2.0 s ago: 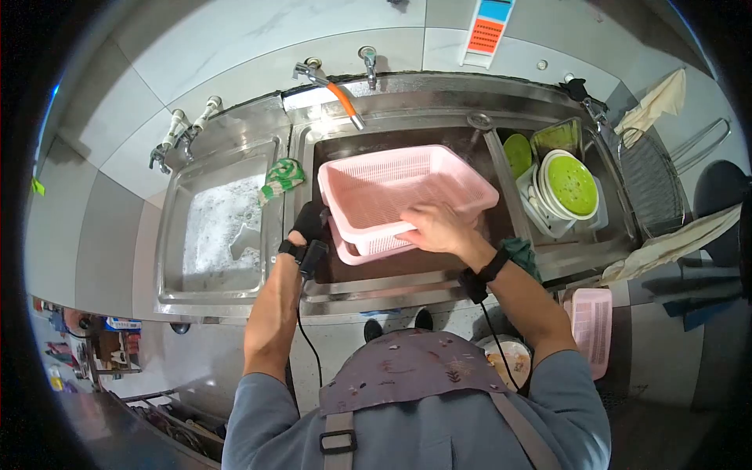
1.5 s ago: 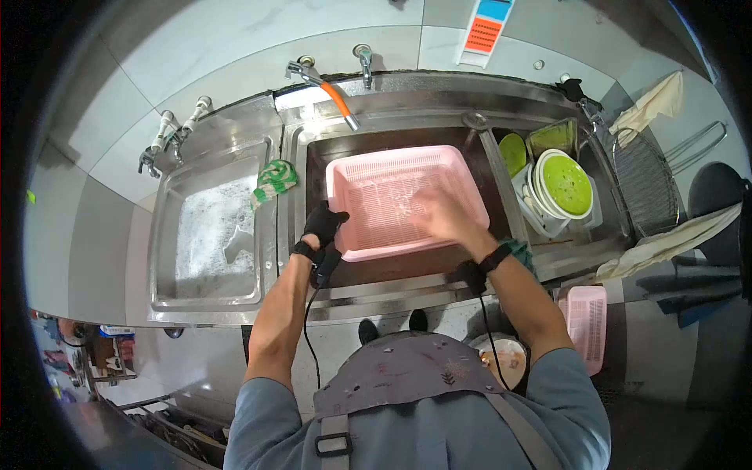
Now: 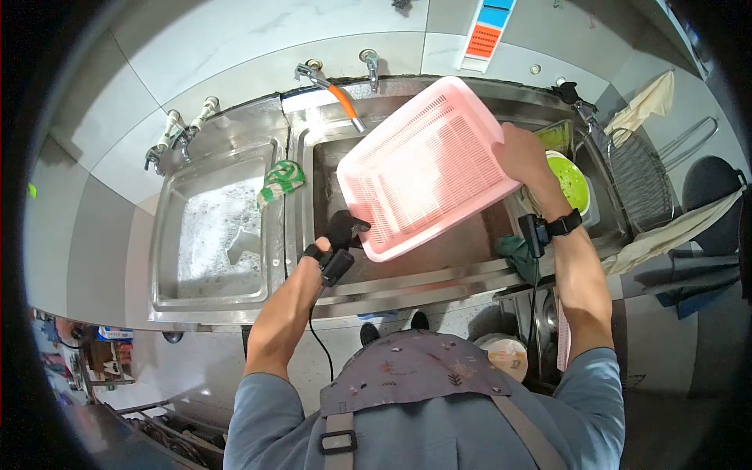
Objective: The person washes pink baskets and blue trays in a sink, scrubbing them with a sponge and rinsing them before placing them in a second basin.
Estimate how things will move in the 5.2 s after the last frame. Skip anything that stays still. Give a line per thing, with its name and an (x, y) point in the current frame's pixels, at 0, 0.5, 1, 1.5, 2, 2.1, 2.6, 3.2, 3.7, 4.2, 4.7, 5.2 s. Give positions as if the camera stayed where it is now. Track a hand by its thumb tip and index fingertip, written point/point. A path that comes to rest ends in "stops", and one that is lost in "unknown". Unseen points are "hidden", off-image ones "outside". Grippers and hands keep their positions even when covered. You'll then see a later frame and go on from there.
pink slotted basket: (428, 172) (412, 209) (404, 210) (420, 185) (423, 135) (429, 127) (434, 123) (421, 145) (448, 221) (487, 263) (498, 253) (491, 245)
pink slotted basket: (428, 168) (412, 206) (404, 207) (420, 182) (425, 137) (431, 133) (431, 140) (419, 161) (447, 229) (487, 272) (496, 262) (489, 254)
left hand: (367, 227)/(371, 225) (352, 237)/(351, 221) (350, 228)/(346, 229) (370, 225)/(373, 222) (360, 177)/(361, 170) (352, 166)/(353, 157) (328, 167)/(322, 151) (321, 184)/(324, 171) (354, 244)/(353, 229) (366, 265)/(361, 250) (406, 246)/(398, 220) (406, 240)/(404, 222)
right hand: (499, 142)/(507, 137) (483, 205)/(485, 203) (467, 215)/(469, 214) (485, 172)/(491, 165) (525, 161)/(537, 149) (535, 168)/(549, 161) (536, 189)/(550, 176) (523, 228)/(541, 213) (541, 286)/(559, 268) (551, 332)/(568, 316) (557, 324)/(569, 308) (551, 318)/(567, 301)

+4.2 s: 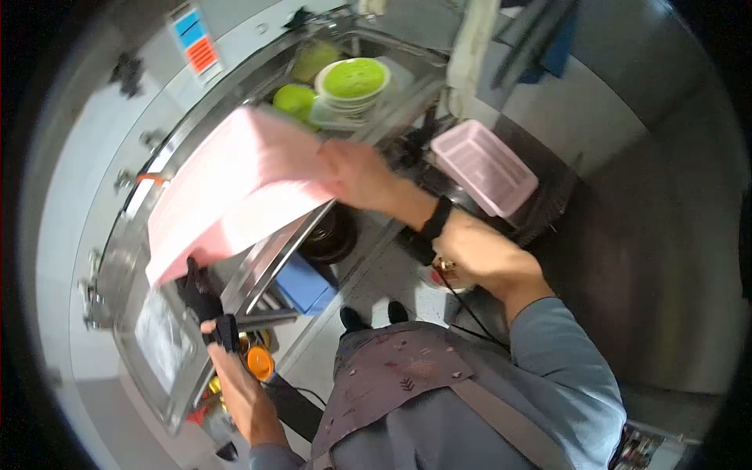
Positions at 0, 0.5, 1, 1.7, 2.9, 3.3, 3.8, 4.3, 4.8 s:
pink slotted basket: (241, 188) (258, 173) (262, 173) (268, 176) (492, 166) (486, 153) (492, 157) stops
pink slotted basket: (244, 194) (261, 181) (264, 180) (269, 182) (496, 160) (487, 151) (493, 154) stops
left hand: (195, 261)/(190, 255) (196, 227)/(186, 217) (199, 224)/(197, 215) (228, 246)/(226, 238) (290, 178)/(292, 173) (319, 161)/(320, 157) (311, 177)/(310, 175) (236, 247)/(236, 245) (218, 338)/(229, 339)
right hand: (322, 184)/(319, 158) (333, 173)/(335, 152) (334, 175)/(336, 150) (328, 199)/(335, 168) (520, 188)/(517, 191) (488, 171)/(492, 175) (473, 188)/(479, 181) (430, 210)/(431, 211) (392, 225)/(391, 222)

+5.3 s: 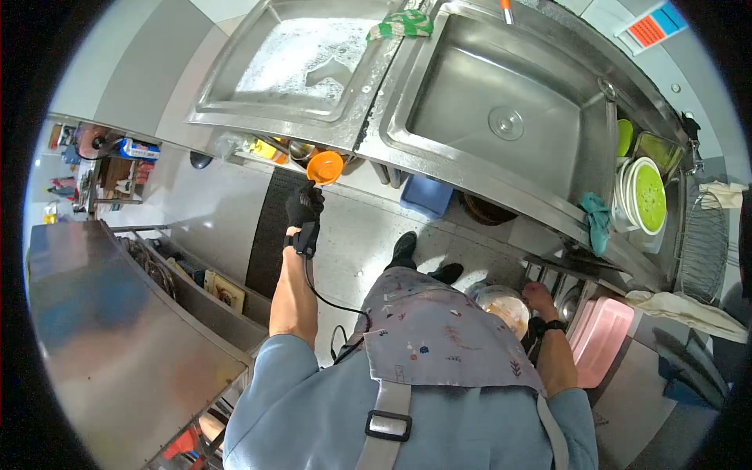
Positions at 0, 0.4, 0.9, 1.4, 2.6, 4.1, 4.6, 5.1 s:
stack of blue trays: (427, 196) (427, 196) (427, 196) (427, 196) (427, 196) (432, 188) (425, 199) (417, 214)
left hand: (317, 175)/(322, 173) (331, 221)/(336, 220) (322, 294)/(320, 293) (326, 261)/(325, 263) (339, 202)/(336, 206) (417, 198)/(423, 198) (408, 192)/(413, 192) (395, 201)/(401, 196)
right hand: (521, 293)/(523, 295) (507, 283)/(508, 281) (491, 283)/(492, 279) (495, 306)/(496, 306) (460, 279)/(464, 283) (447, 204)/(446, 197) (444, 213)/(445, 207) (443, 221)/(437, 221)

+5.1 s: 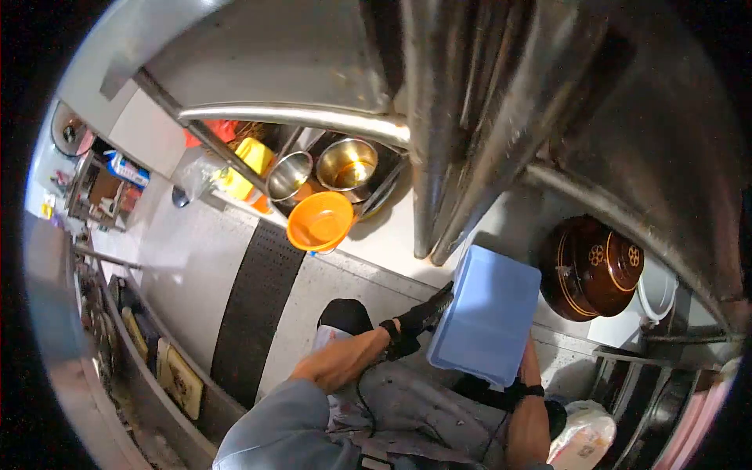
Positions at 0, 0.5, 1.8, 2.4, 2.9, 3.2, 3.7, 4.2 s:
stack of blue trays: (485, 315) (306, 420) hidden outside hidden hidden outside outside
left hand: (453, 293)/(459, 281) (174, 388)/(224, 339) unknown
right hand: (526, 323)/(510, 323) (485, 400)/(454, 389) unknown

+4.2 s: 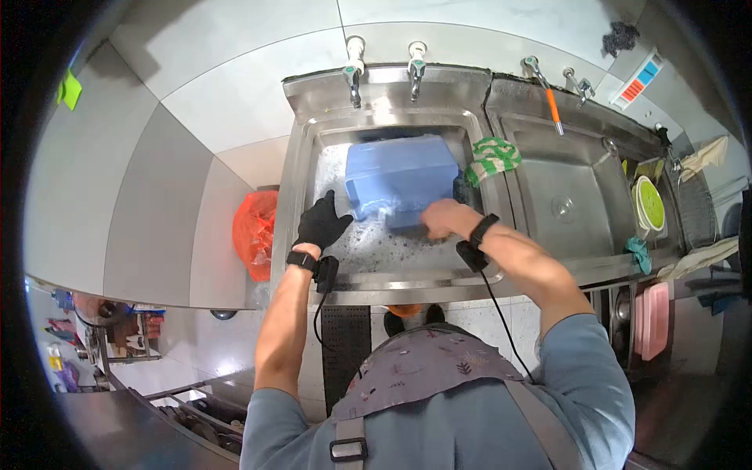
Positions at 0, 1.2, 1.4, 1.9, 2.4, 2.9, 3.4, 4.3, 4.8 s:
blue plastic tray: (405, 214) (408, 219) (403, 231) (402, 227) (391, 213) (401, 221) (395, 216) (402, 227) (415, 224)
left hand: (350, 217)/(331, 192) (353, 225)/(349, 224) (363, 242)/(354, 238) (362, 249)/(351, 241) (364, 229)/(354, 219) (364, 242)/(353, 231) (355, 224)/(343, 221) (334, 225)/(346, 202) (346, 219)/(339, 195)
right hand: (440, 235)/(433, 226) (447, 204)/(444, 200) (439, 222)/(439, 220) (431, 213)/(433, 214) (434, 202)/(432, 196) (436, 212)/(437, 212) (437, 214)/(437, 209) (467, 219)/(463, 207) (482, 211)/(477, 195)

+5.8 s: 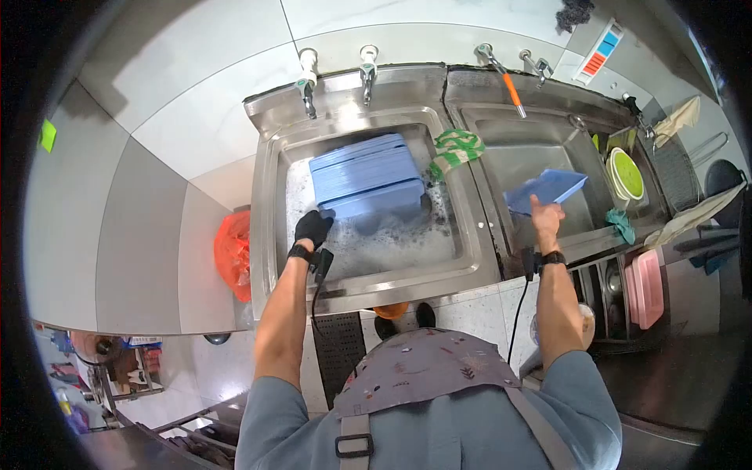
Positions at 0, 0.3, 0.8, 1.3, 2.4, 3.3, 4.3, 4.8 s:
blue plastic tray: (545, 192) (523, 179) stops
blue plastic tray: (374, 207) (374, 205) (361, 206) (364, 219) (383, 213) (385, 233) (377, 226) (383, 231)
blue plastic tray: hidden hidden hidden (358, 201) (330, 215) (314, 228) (307, 236) (313, 234)
left hand: (335, 215)/(322, 221) (329, 211)/(319, 222) (332, 210)/(322, 221) (338, 213)/(329, 214) (331, 240)/(330, 231) (290, 200)/(284, 203) (292, 214)/(288, 212) (293, 210)/(289, 209)
right hand: (535, 199)/(556, 206) (469, 181)/(475, 168) (395, 202)/(390, 194) (395, 205)/(390, 200) (397, 173)/(393, 171) (399, 204)/(398, 204) (386, 196)/(385, 194) (399, 205)/(399, 204)

